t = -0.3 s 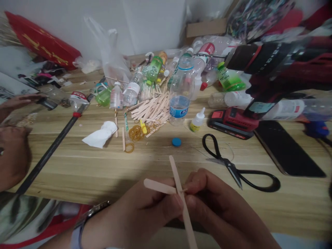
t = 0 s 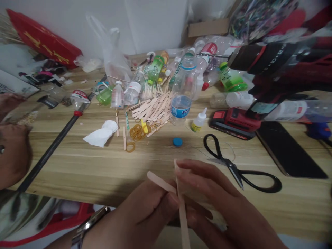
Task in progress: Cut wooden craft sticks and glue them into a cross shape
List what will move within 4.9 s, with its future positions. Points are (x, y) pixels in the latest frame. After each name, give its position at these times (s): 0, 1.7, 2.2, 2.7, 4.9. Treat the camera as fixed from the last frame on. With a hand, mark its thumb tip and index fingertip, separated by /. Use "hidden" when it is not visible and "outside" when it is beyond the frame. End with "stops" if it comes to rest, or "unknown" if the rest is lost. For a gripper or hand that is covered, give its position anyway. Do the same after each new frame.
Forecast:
crossed wooden craft sticks on a thin skewer: (180, 194) (175, 204) (163, 159) (170, 139) (160, 138)
black scissors: (230, 165) (230, 165) (230, 165) (230, 165) (210, 158)
left hand: (183, 193)/(200, 205) (179, 205)/(174, 226) (161, 160)/(159, 183) (160, 138)/(168, 149) (159, 137)/(154, 152)

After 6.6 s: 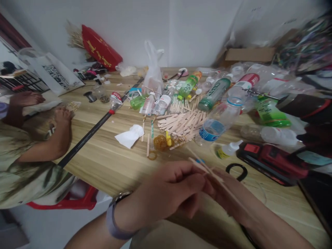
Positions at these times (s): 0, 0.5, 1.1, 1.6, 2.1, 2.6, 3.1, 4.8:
crossed wooden craft sticks on a thin skewer: (212, 174) (206, 183) (206, 184) (207, 186) (205, 195) (205, 197) (203, 193) (219, 211)
black scissors: (236, 182) (236, 182) (236, 182) (236, 182) (236, 182) (236, 182) (236, 182) (237, 197)
left hand: (210, 172)/(211, 190) (204, 183)/(203, 200) (204, 185)/(206, 194) (205, 184)/(205, 185) (203, 181)/(201, 191) (204, 182)/(202, 194) (200, 181)/(200, 185) (213, 208)/(225, 236)

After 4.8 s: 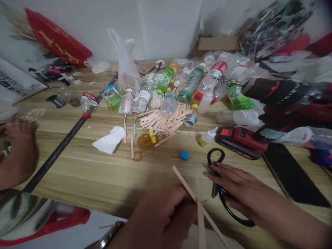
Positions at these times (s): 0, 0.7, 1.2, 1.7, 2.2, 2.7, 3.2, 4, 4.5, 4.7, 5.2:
crossed wooden craft sticks on a thin skewer: (199, 203) (180, 180) (161, 175) (169, 171) (171, 174) (193, 195) (177, 177) (189, 183) (190, 186) stops
black scissors: (217, 180) (222, 182) (225, 189) (228, 203) (227, 192) (203, 180) (207, 163) (196, 186) (198, 191) stops
left hand: (194, 201)/(205, 227) (175, 183)/(177, 193) (166, 175)/(165, 195) (176, 169)/(169, 190) (170, 175)/(168, 196) (187, 191)/(187, 216) (174, 178)/(178, 204) (186, 185)/(190, 197) (187, 188)/(202, 189) stops
right hand: (226, 193)/(204, 176) (228, 191)/(210, 174) (238, 175)/(225, 174) (246, 200)/(237, 184) (222, 209)/(230, 185) (203, 186)/(217, 179) (200, 169)/(205, 155) (216, 205)/(193, 184) (204, 202)/(194, 195) (204, 200)/(192, 196) (205, 202)/(188, 194)

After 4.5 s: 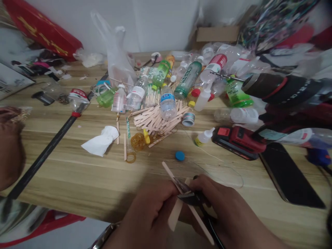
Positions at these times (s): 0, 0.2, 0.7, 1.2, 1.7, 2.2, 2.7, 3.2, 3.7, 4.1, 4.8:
crossed wooden craft sticks on a thin skewer: (183, 194) (183, 195) (183, 196) (179, 191) (181, 199) (184, 207) (185, 208) (185, 209) (186, 210) (186, 210) (195, 194)
black scissors: (192, 197) (192, 198) (191, 197) (199, 193) (217, 190) (194, 204) (192, 207) (193, 208) (193, 209) (193, 209) (201, 194)
left hand: (180, 197)/(196, 197) (180, 199)/(198, 195) (179, 199)/(197, 194) (175, 193)/(180, 206) (175, 196)/(173, 221) (181, 205)/(182, 222) (183, 206)/(192, 223) (182, 207)/(199, 222) (180, 208)/(199, 209) (186, 206)/(203, 206) (171, 208)/(178, 196)
right hand: (198, 208)/(188, 202) (198, 206)/(185, 203) (199, 208)/(181, 199) (197, 197)/(192, 200) (215, 198)/(204, 191) (210, 216)/(189, 205) (209, 219)/(187, 207) (205, 211)/(188, 208) (204, 214)/(188, 212) (204, 212)/(189, 211) (205, 204)/(198, 202)

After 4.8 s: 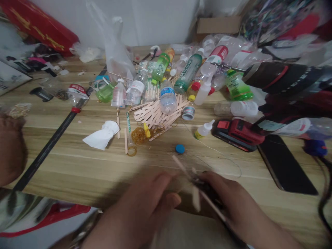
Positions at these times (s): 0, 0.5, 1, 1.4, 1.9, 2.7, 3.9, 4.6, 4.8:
crossed wooden craft sticks on a thin skewer: (195, 184) (192, 164) (187, 172) (187, 176) (182, 173) (186, 180) (186, 176) (187, 182) (186, 181)
black scissors: (200, 183) (199, 170) (196, 176) (194, 180) (202, 179) (194, 182) stops
left hand: (172, 195)/(179, 185) (173, 171)/(180, 165) (175, 175)/(186, 175) (174, 182)/(186, 185) (173, 175)/(180, 185) (178, 181)/(186, 191) (178, 180)/(188, 182) (175, 190)/(189, 188) (179, 183)/(185, 192)
right hand: (204, 192)/(197, 191) (197, 176)/(197, 178) (196, 181)/(190, 177) (201, 184)/(194, 185) (199, 182)/(199, 187) (208, 187)/(191, 181) (207, 181)/(196, 174) (205, 185)/(194, 173) (201, 180)/(191, 169)

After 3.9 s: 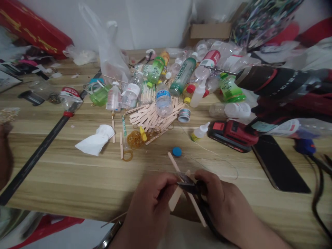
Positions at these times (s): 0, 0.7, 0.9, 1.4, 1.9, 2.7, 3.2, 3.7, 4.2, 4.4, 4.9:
crossed wooden craft sticks on a thin skewer: (183, 181) (184, 187) (183, 186) (178, 178) (184, 185) (186, 190) (181, 183) (172, 195) (151, 171) (146, 166) (165, 198)
black scissors: (192, 187) (193, 188) (191, 186) (215, 176) (195, 189) (195, 189) (219, 163) (216, 169) stops
small glue bottle with yellow label: (199, 133) (199, 133) (199, 133) (199, 133) (199, 133) (199, 133) (199, 133) (199, 133) (215, 141) (216, 154) (222, 179)
left hand: (175, 185)/(186, 187) (173, 196)/(187, 193) (176, 188)/(183, 198) (171, 180)/(175, 196) (175, 186)/(177, 204) (177, 197)/(179, 207) (175, 186)/(175, 203) (171, 190)/(164, 224) unknown
right hand: (205, 185)/(193, 178) (203, 189)/(191, 177) (198, 183)/(188, 173) (202, 187)/(208, 161) (205, 187)/(192, 170) (205, 183)/(189, 172) (224, 171)/(222, 158) (200, 143)/(204, 134) (204, 144)/(205, 142) (209, 158)/(206, 153) (220, 182)/(216, 165)

